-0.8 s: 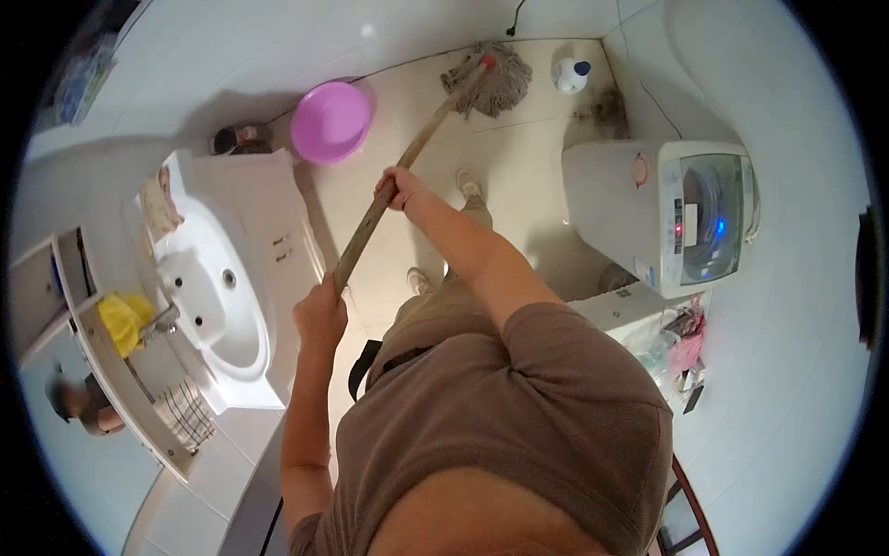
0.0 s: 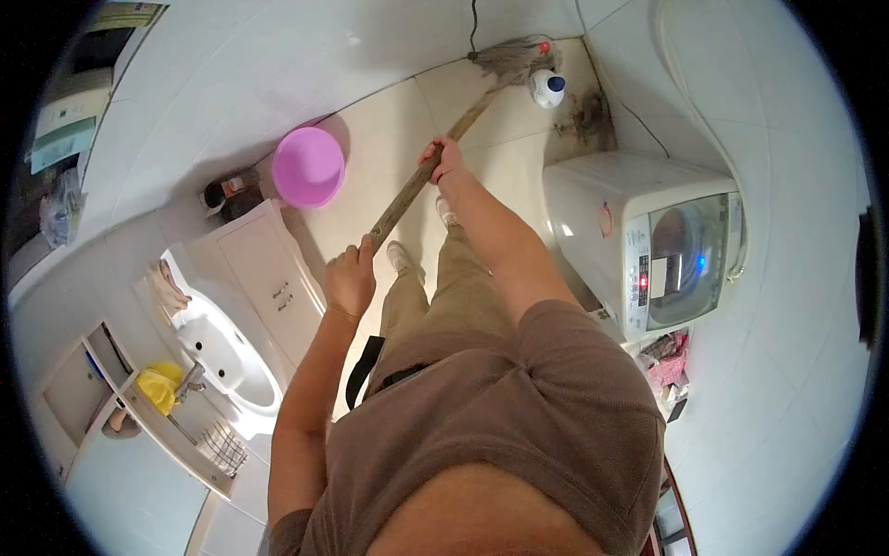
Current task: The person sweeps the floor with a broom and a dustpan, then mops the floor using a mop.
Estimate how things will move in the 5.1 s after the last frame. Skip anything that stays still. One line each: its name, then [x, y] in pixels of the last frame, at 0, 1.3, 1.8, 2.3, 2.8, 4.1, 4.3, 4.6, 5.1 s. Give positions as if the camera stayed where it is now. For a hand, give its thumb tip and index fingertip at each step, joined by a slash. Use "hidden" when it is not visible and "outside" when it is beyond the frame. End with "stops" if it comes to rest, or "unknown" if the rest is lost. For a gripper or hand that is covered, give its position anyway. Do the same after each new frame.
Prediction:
wooden-handled string mop: [456, 133] [448, 127] [452, 137] [437, 140] [451, 116] [415, 242] [459, 220] [472, 191] [454, 165]
white bottle with blue cap: [547, 89] [547, 89] [547, 89] [547, 89] [547, 89] [547, 89] [547, 89] [547, 89] [528, 45]
left hand: [363, 255]/[365, 234] [358, 276]/[353, 249] [370, 278]/[364, 259] [355, 284]/[352, 266] [374, 224]/[374, 211] [290, 370]/[290, 359] [330, 363]/[328, 352] [349, 371]/[345, 356] [384, 365]/[378, 349]
right hand: [434, 133]/[438, 140] [409, 161]/[412, 164] [430, 162]/[431, 169] [420, 167]/[422, 174] [447, 128]/[449, 132] [406, 237]/[408, 242] [444, 224]/[444, 228] [445, 219]/[445, 222] [437, 194]/[439, 196]

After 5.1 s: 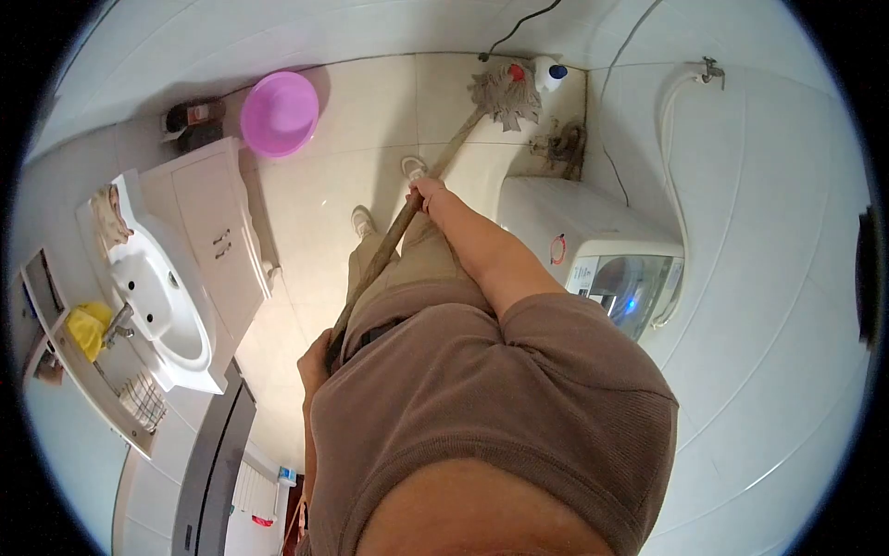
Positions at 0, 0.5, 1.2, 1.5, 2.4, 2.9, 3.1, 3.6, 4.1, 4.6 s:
wooden-handled string mop: [442, 164] [464, 172] [445, 165] [447, 169] [453, 162] [506, 138] [491, 139] [427, 165] [306, 254] [271, 273]
white bottle with blue cap: [549, 74] [545, 74] [521, 69] [523, 68] [514, 60] stops
left hand: [336, 345]/[332, 328] [316, 313]/[315, 292] [313, 336]/[310, 317] [315, 358]/[309, 339] [334, 322]/[329, 300] [413, 224]/[413, 211] [397, 215]/[400, 200] [294, 281]/[300, 270] [254, 409]/[249, 394] [256, 441]/[250, 426]
right hand: [410, 182]/[411, 185] [432, 178]/[431, 181] [418, 174]/[421, 177] [413, 186]/[417, 187] [426, 172]/[427, 175] [514, 116]/[509, 123] [504, 119]/[500, 126] [424, 161]/[423, 166] [309, 256]/[309, 257] [269, 277]/[274, 279]

